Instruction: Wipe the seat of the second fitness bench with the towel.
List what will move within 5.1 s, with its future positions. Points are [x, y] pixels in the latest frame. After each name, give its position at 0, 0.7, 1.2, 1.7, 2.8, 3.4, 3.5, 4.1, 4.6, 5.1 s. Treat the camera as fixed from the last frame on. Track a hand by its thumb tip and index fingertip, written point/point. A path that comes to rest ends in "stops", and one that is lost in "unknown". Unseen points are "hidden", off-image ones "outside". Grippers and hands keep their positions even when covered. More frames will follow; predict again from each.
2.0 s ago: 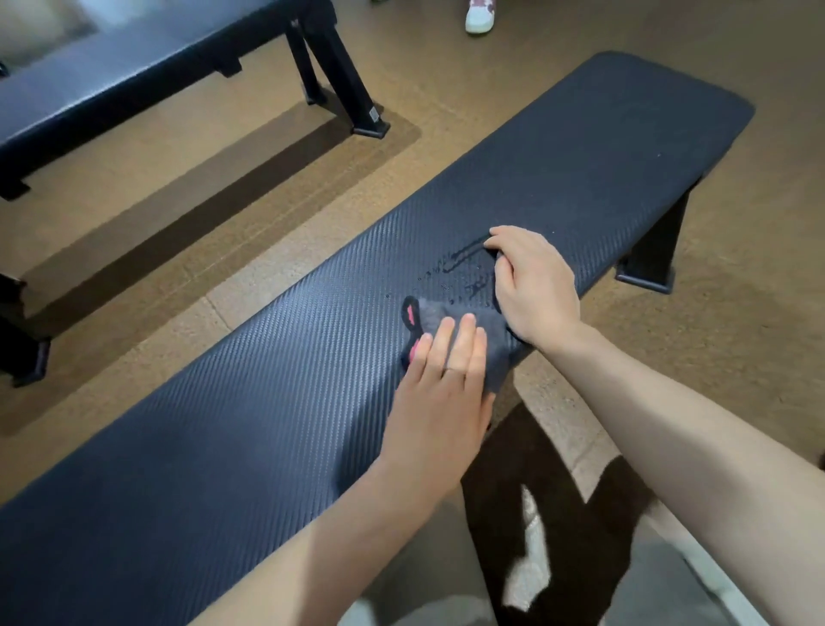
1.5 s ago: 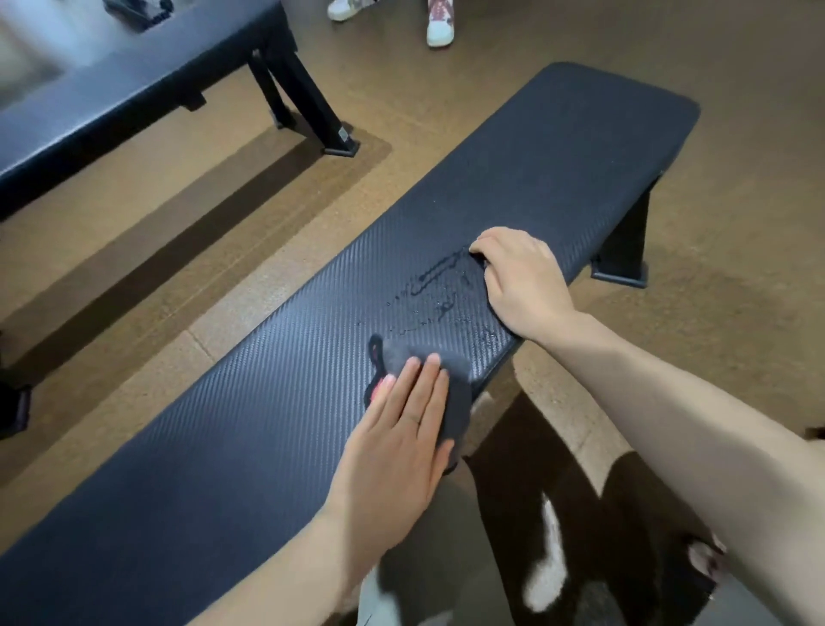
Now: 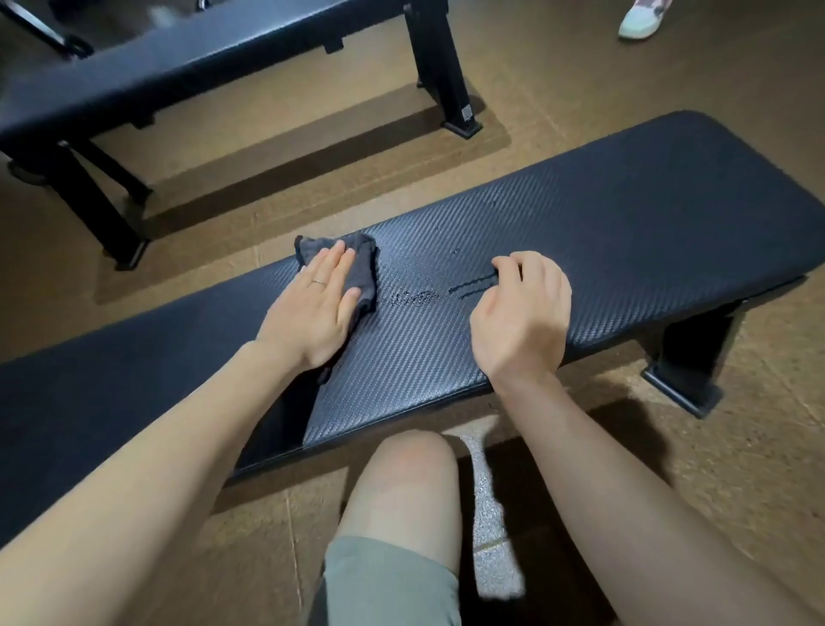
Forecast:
dark gray and pink towel: [338, 278] [374, 241] [325, 255] [289, 321] [410, 364] [501, 331] [448, 346] [499, 274] [436, 247] [438, 225]
left hand: [355, 288]/[344, 252] [380, 232]/[369, 231] [327, 242]/[315, 253] [296, 354]/[308, 305] [383, 403]/[409, 348] [499, 378]/[500, 320] [465, 393]/[456, 335] [524, 298]/[504, 255] [458, 275]/[439, 233] [454, 242]/[439, 208]
right hand: [507, 285]/[506, 265] [512, 286]/[506, 261] [509, 284]/[504, 262] [508, 290]/[506, 266] [583, 268]/[577, 247] [629, 223]/[628, 210] [628, 229]/[629, 211] [639, 229]/[636, 208] [655, 223]/[648, 203] [649, 225]/[641, 207]

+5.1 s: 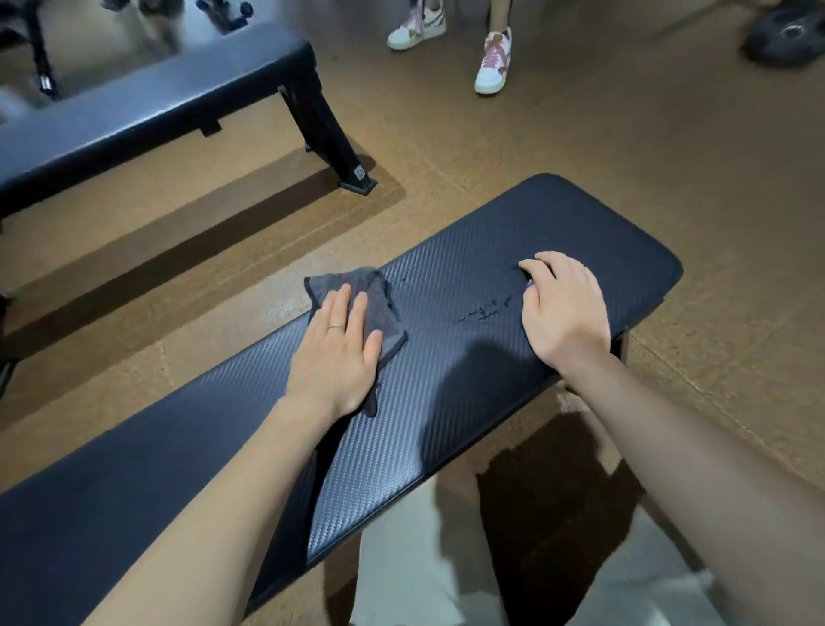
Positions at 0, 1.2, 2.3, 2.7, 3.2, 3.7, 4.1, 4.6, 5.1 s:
dark gray and pink towel: [356, 314] [418, 261] [435, 399] [544, 326] [591, 288] [588, 293] [596, 303] [623, 264] [628, 251]
left hand: [375, 329]/[353, 295] [438, 265]/[399, 251] [443, 456]/[440, 388] [547, 363]/[542, 306] [603, 328]/[593, 272] [604, 333]/[602, 276] [584, 347]/[605, 295] [621, 325]/[623, 267] [544, 351]/[520, 324]
right hand: [538, 282]/[529, 264] [531, 279]/[526, 266] [597, 265]/[590, 248] [639, 247]/[640, 233] [667, 245]/[638, 243] [692, 228]/[642, 226] [692, 235]/[642, 236] [731, 238]/[715, 229] [614, 276]/[616, 251]

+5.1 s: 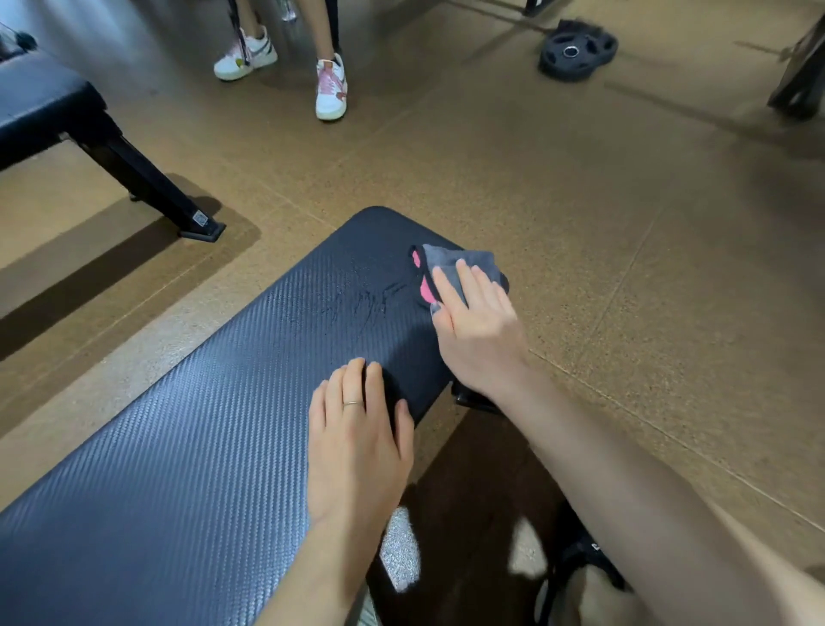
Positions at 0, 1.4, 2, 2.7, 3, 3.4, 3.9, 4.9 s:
dark gray and pink towel: [456, 278] [416, 272] [439, 251] [380, 233] [334, 329] [247, 328] [350, 232] [389, 222]
right hand: [448, 305]/[448, 278] [411, 294]/[390, 266] [445, 266]/[430, 243] [368, 253]/[357, 231] [346, 349]/[315, 332] [250, 333]/[221, 322] [333, 223]/[340, 228] [368, 241]/[372, 208]

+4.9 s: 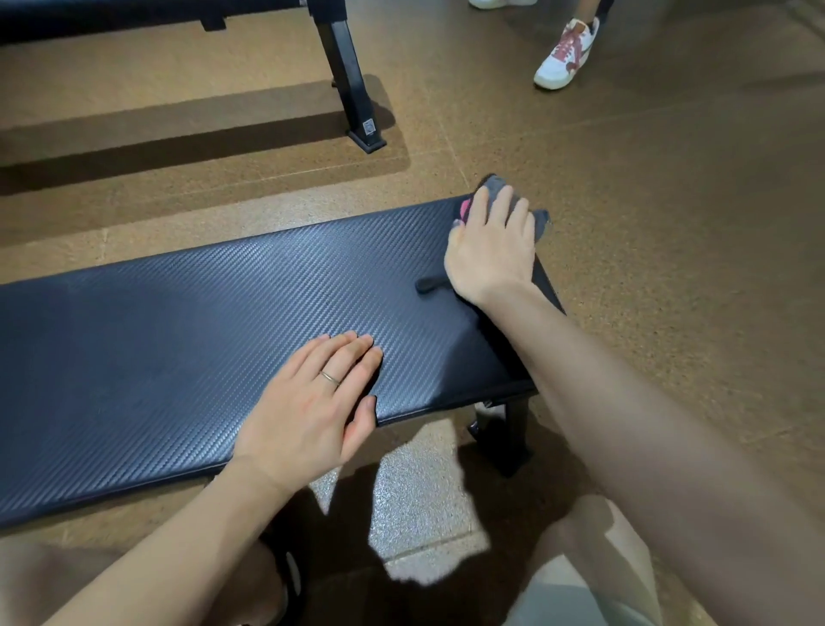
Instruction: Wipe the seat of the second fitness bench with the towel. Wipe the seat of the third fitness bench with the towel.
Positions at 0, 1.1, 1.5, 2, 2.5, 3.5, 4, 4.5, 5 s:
dark gray and pink towel: [499, 219] [459, 241] [228, 407] [238, 402] [264, 313] [382, 338] hidden hidden hidden
left hand: [369, 388]/[369, 347] [194, 381]/[189, 369] [114, 388]/[121, 390] [135, 391]/[138, 392] [246, 369]/[242, 379] [362, 316]/[320, 308] unknown
right hand: [463, 226]/[492, 195] [434, 259]/[439, 225] [232, 451]/[217, 401] [232, 440]/[218, 392] [257, 346]/[245, 304] [414, 334]/[387, 323] unknown

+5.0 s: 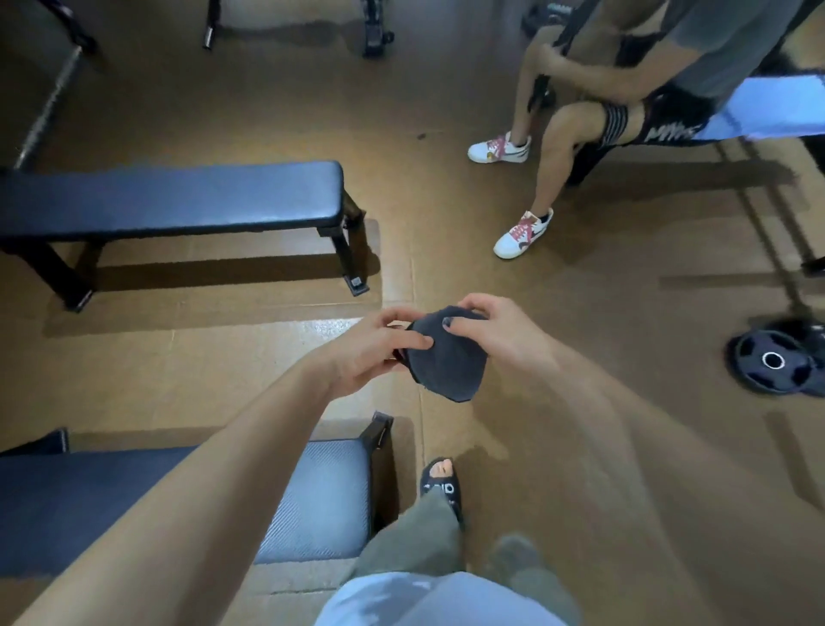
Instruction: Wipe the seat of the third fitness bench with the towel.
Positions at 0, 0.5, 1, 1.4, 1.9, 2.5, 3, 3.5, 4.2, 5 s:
dark gray and pink towel: [446, 354] [374, 203] [304, 146] [293, 163] [303, 188] [292, 186] [296, 173] [312, 167] [323, 170] [330, 190]
left hand: [432, 345]/[428, 321] [367, 199]/[358, 201] [282, 142]/[270, 143] [276, 156]/[272, 160] [270, 189]/[268, 186] stops
right hand: [445, 317]/[446, 322] [368, 182]/[363, 177] [307, 136]/[304, 129] [297, 159]/[300, 151] [300, 194]/[304, 180] [286, 189]/[286, 178] [293, 179]/[291, 166] [308, 165]/[310, 154] [321, 174]/[326, 162] [328, 195]/[336, 182]

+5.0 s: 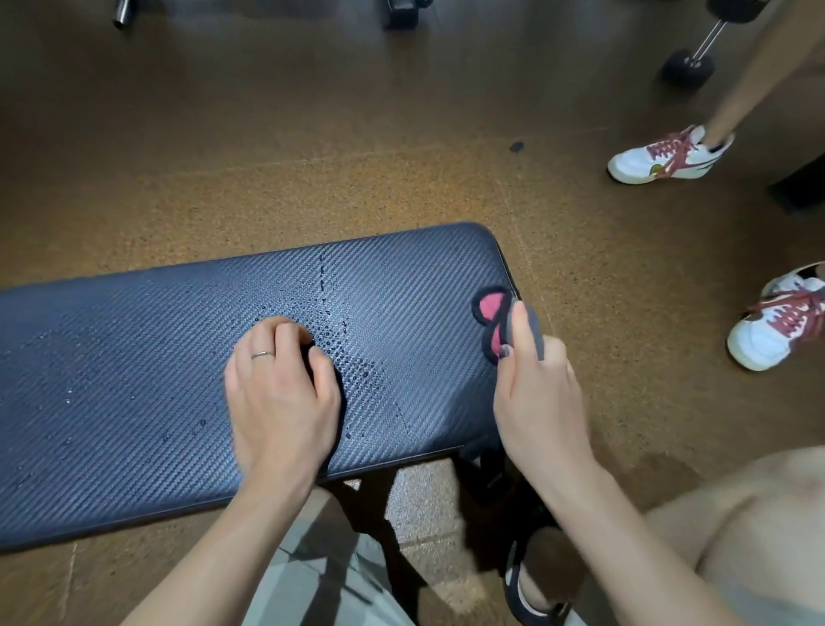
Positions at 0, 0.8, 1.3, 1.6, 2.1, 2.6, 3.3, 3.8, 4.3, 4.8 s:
dark gray and pink towel: [508, 329] [344, 263] [461, 237] [526, 330] [494, 274] [433, 352] [413, 409] [378, 429] [313, 441] [285, 421]
left hand: [307, 353]/[304, 350] [311, 351]/[306, 351] [305, 355]/[304, 352] [312, 354]/[307, 352] [313, 351]/[307, 352] [307, 346]/[305, 346] [199, 398]/[204, 398] [180, 400]/[201, 402] [158, 409]/[188, 401] [169, 405]/[199, 400]
right hand: [509, 350]/[523, 302] [319, 241]/[326, 242] [454, 211]/[458, 227] [523, 338]/[525, 325] [505, 254]/[506, 257] [425, 394]/[405, 344] [437, 453]/[392, 415] [422, 455]/[362, 449] [367, 458]/[301, 466] [288, 452]/[246, 414]

